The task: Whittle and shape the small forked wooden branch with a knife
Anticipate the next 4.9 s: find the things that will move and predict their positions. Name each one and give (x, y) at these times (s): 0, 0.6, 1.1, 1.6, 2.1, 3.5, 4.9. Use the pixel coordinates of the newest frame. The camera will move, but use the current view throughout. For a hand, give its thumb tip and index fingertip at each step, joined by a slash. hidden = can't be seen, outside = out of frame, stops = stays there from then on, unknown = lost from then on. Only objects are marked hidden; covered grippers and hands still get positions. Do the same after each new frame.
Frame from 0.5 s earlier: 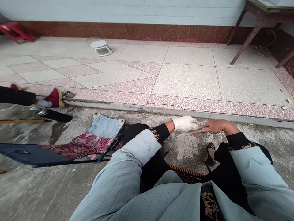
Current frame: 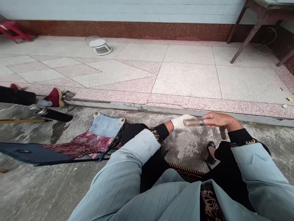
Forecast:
forked wooden branch with wire wrap: (204, 122) (210, 110) (207, 121) (212, 110) (204, 127) (213, 103) (200, 102)
left hand: (198, 123)/(197, 124) (199, 116)/(199, 121) (197, 118)/(196, 121) (201, 123)/(200, 128) (195, 116)/(195, 119) (198, 112)/(196, 117) (194, 100)/(195, 105)
right hand: (202, 123)/(208, 128) (203, 104)/(208, 110) (207, 122)/(210, 126) (208, 104)/(210, 111) (203, 129)/(211, 130) (206, 96)/(210, 103) (195, 92)/(193, 98)

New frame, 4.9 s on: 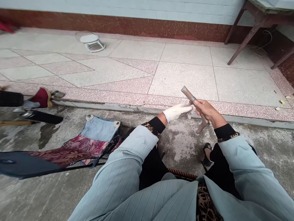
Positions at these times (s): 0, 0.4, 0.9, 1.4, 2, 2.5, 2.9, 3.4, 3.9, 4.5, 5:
forked wooden branch with wire wrap: (199, 110) (205, 103) (210, 99) (211, 100) (216, 101) (231, 99) (212, 103) (205, 108) (203, 122) (205, 111) (207, 111)
left hand: (193, 108)/(194, 113) (191, 103)/(191, 107) (189, 103)/(191, 98) (182, 102)/(184, 101) (179, 101)/(179, 99) (169, 97)/(168, 96) (176, 102)/(181, 91) (195, 108)/(195, 112) (194, 119)/(194, 120) (195, 112)/(196, 114) (194, 113)/(196, 111)
right hand: (194, 100)/(192, 105) (206, 91)/(197, 95) (213, 87)/(205, 92) (218, 87)/(210, 92) (224, 86)/(218, 91) (243, 85)/(235, 89) (217, 88)/(210, 94) (202, 96)/(200, 101) (204, 125)/(207, 127) (204, 97)/(200, 104) (207, 96)/(201, 105)

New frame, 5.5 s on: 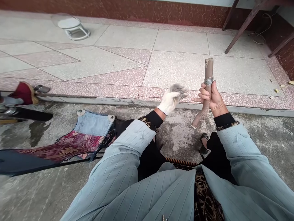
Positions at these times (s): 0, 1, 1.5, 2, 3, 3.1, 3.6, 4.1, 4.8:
forked wooden branch with wire wrap: (207, 95) (214, 90) (218, 89) (216, 89) (212, 94) (211, 94) (215, 91) (213, 92) (211, 91)
left hand: (181, 94)/(182, 86) (182, 101)/(187, 90) (183, 98)/(182, 101) (185, 100)/(184, 95) (160, 78)/(169, 75) (162, 77)/(169, 73) (170, 84)/(166, 72) (158, 75)/(165, 74) (177, 89)/(179, 88)
right hand: (213, 77)/(205, 85) (224, 75)/(215, 80) (229, 74)/(219, 80) (226, 74)/(219, 80) (218, 78)/(213, 85) (217, 79)/(213, 85) (221, 78)/(216, 83) (221, 75)/(214, 82) (221, 75)/(211, 82)

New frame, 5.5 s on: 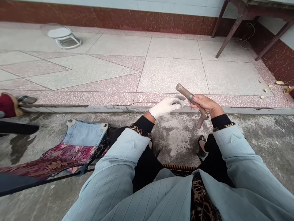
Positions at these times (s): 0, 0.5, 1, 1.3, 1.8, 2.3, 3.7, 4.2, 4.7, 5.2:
forked wooden branch with wire wrap: (197, 105) (201, 109) (198, 101) (196, 101) (193, 104) (193, 102) (194, 108) (201, 101) (198, 102) (193, 103)
left hand: (181, 107)/(183, 108) (186, 112)/(188, 117) (191, 110)/(191, 103) (184, 103)/(186, 98) (176, 96)/(183, 98) (177, 96)/(183, 99) (185, 113)/(184, 114) (181, 122)/(185, 121) (181, 104)/(190, 104) (183, 105)/(187, 104)
right hand: (194, 98)/(192, 103) (211, 96)/(200, 107) (207, 85)/(198, 92) (203, 84)/(196, 91) (192, 91)/(188, 99) (187, 99)/(188, 98) (188, 105)/(185, 106) (194, 95)/(197, 95) (192, 101)/(191, 98) (186, 102)/(187, 100)

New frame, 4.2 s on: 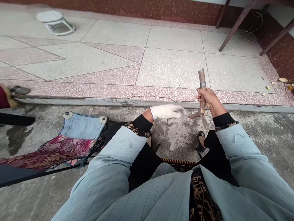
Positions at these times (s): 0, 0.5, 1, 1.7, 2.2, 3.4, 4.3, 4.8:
forked wooden branch with wire wrap: (203, 96) (200, 97) (195, 98) (192, 103) (192, 107) (201, 96) (193, 103) (196, 103)
left hand: (182, 118)/(186, 116) (183, 99)/(191, 99) (184, 99)/(189, 99) (181, 101)/(185, 100) (178, 100)/(180, 100) (179, 106)/(187, 98) (181, 105)/(184, 100) unknown
right hand: (196, 89)/(199, 90) (194, 95)/(193, 93) (188, 97)/(189, 95) (185, 97)/(188, 98) (183, 107)/(188, 107) (193, 94)/(196, 93) (185, 105)/(187, 103) (187, 101)/(189, 100)

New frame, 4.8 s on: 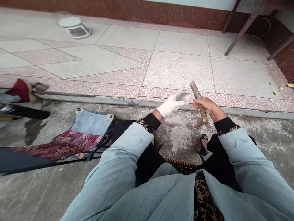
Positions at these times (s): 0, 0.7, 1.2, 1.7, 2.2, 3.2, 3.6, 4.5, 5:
forked wooden branch with wire wrap: (200, 104) (198, 96) (193, 103) (199, 99) (193, 100) (197, 102) (200, 103) (206, 104) (211, 100)
right hand: (192, 102)/(193, 101) (192, 99)/(191, 97) (189, 110)/(187, 107) (192, 101)/(193, 100) (187, 105)/(189, 102) (189, 103)/(192, 101) (193, 106)/(195, 102) (198, 107)/(201, 104) (204, 103)/(206, 101)

